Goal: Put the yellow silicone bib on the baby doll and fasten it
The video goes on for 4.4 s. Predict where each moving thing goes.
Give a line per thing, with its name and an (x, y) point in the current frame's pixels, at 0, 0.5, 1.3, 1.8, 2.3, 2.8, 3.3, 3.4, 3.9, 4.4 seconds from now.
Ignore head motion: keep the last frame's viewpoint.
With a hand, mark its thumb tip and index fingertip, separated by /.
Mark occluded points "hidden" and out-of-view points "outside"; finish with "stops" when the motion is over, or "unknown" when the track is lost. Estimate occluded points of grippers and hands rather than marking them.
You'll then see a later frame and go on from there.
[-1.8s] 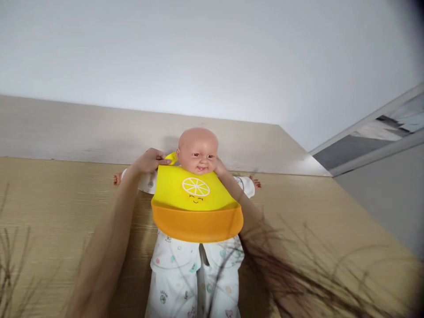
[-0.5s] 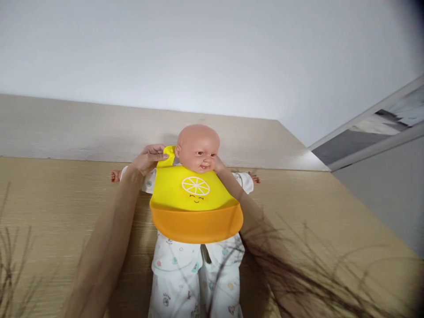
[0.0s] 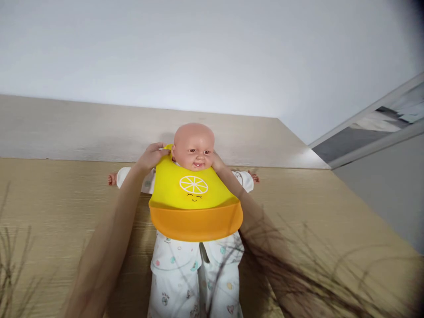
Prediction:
yellow silicone bib: (195, 201) (192, 199) (188, 197) (185, 191) (185, 191) (183, 186) (185, 187) (186, 187) (190, 191) (190, 188)
baby doll in white pajamas: (196, 231) (195, 230) (194, 232) (191, 227) (190, 228) (189, 225) (192, 232) stops
left hand: (172, 153)/(171, 153) (174, 150)/(174, 144) (164, 136)/(172, 145) (159, 136)/(168, 144) (162, 139)/(166, 147) unknown
right hand: (197, 154)/(196, 154) (201, 150)/(198, 150) (205, 141)/(199, 145) (202, 144)/(196, 150) (201, 147)/(194, 152) (209, 157)/(209, 150) (227, 187)/(223, 169) (233, 185)/(228, 169) (248, 201)/(240, 185) (226, 214)/(221, 214)

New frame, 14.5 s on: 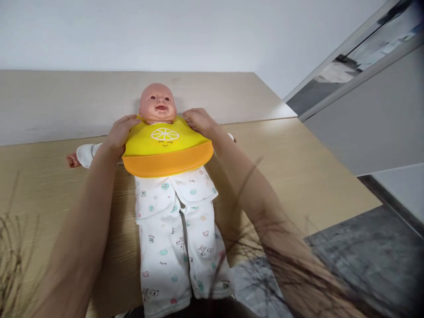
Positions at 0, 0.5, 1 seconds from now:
left hand: (141, 123)/(143, 119) (134, 115)/(140, 118) (132, 109)/(136, 111)
right hand: (183, 116)/(186, 118) (173, 113)/(175, 118) unknown

